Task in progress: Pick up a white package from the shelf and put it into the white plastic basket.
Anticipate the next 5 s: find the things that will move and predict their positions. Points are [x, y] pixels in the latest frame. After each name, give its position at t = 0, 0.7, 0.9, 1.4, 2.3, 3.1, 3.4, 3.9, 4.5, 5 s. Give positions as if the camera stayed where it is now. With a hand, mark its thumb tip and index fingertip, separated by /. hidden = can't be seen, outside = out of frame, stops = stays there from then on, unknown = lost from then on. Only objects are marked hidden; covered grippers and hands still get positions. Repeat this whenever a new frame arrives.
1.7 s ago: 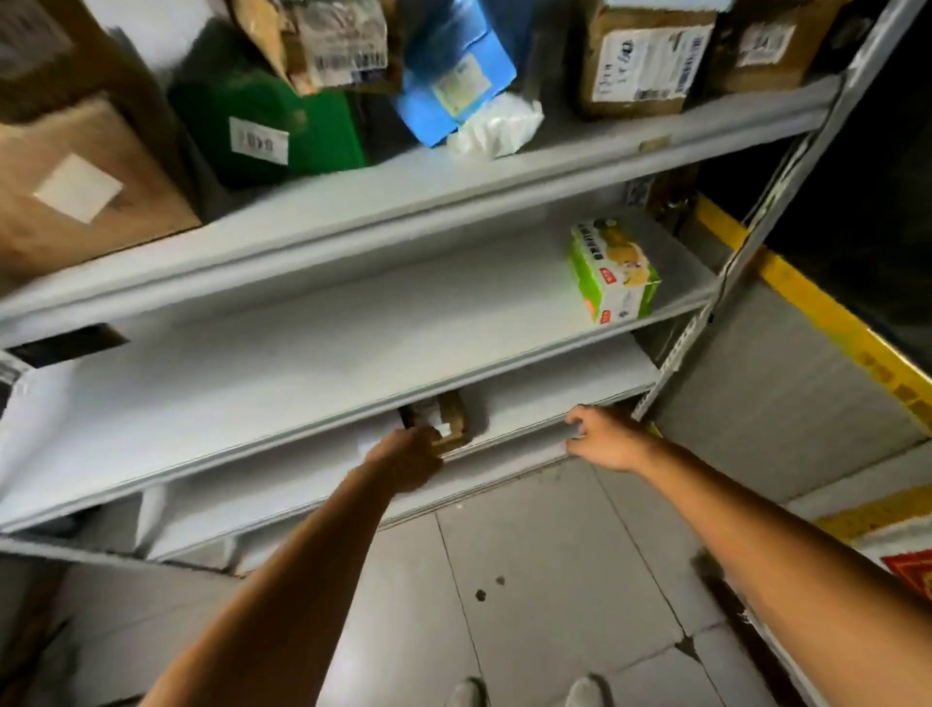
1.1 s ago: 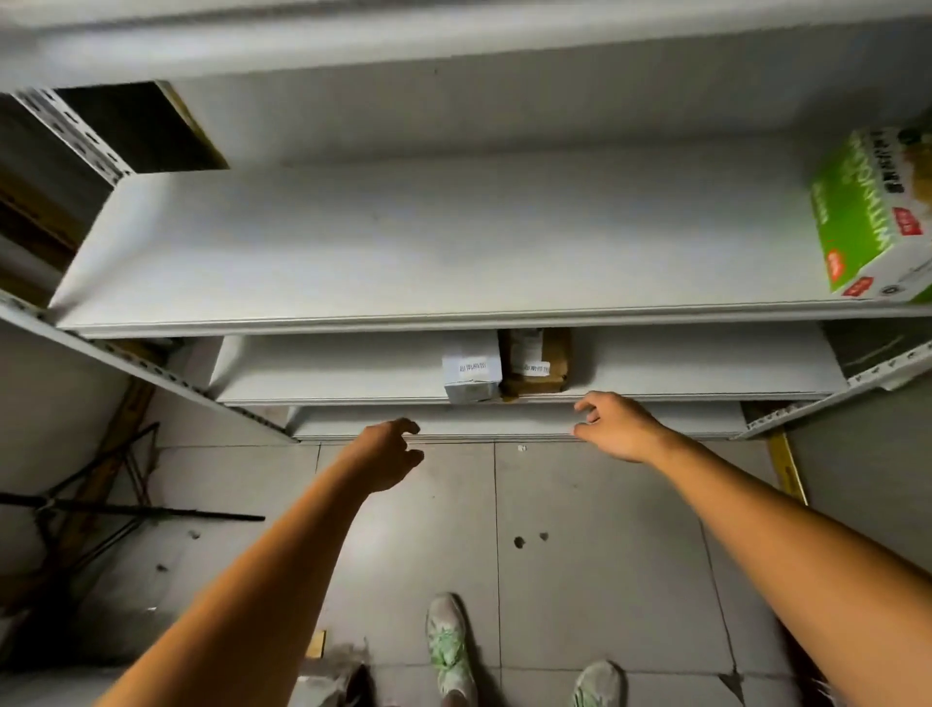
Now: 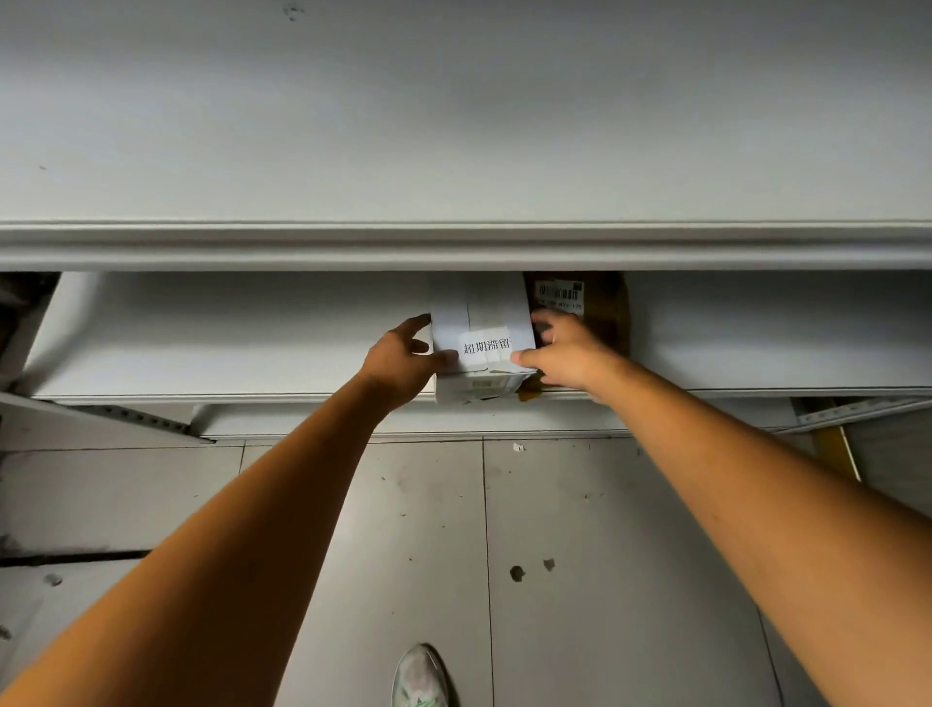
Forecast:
white box package: [482, 324] [459, 357] [478, 391] outside hidden hidden hidden hidden hidden hidden
left hand: [459, 355]/[433, 317] [437, 432]/[417, 369] [448, 483]/[424, 400] outside/[788, 604] unknown
right hand: [513, 358]/[522, 322] [512, 421]/[518, 364] [539, 463]/[542, 398] outside unknown

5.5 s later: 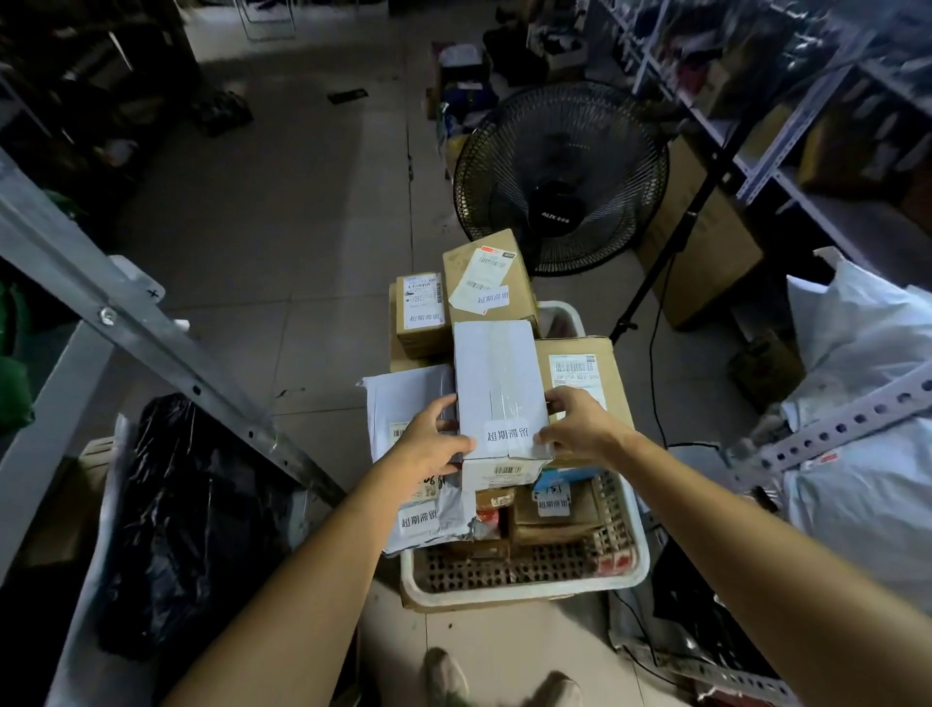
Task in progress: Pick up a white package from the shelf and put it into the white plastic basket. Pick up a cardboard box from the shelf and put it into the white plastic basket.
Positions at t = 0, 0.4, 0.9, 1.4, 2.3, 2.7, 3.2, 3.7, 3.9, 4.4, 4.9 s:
left hand: [474, 448]/[457, 397] [475, 445]/[460, 399] [442, 423]/[433, 387] [392, 639]/[363, 608] unknown
right hand: [542, 441]/[537, 409] [544, 431]/[546, 404] [537, 399]/[540, 364] [483, 547]/[465, 504] unknown

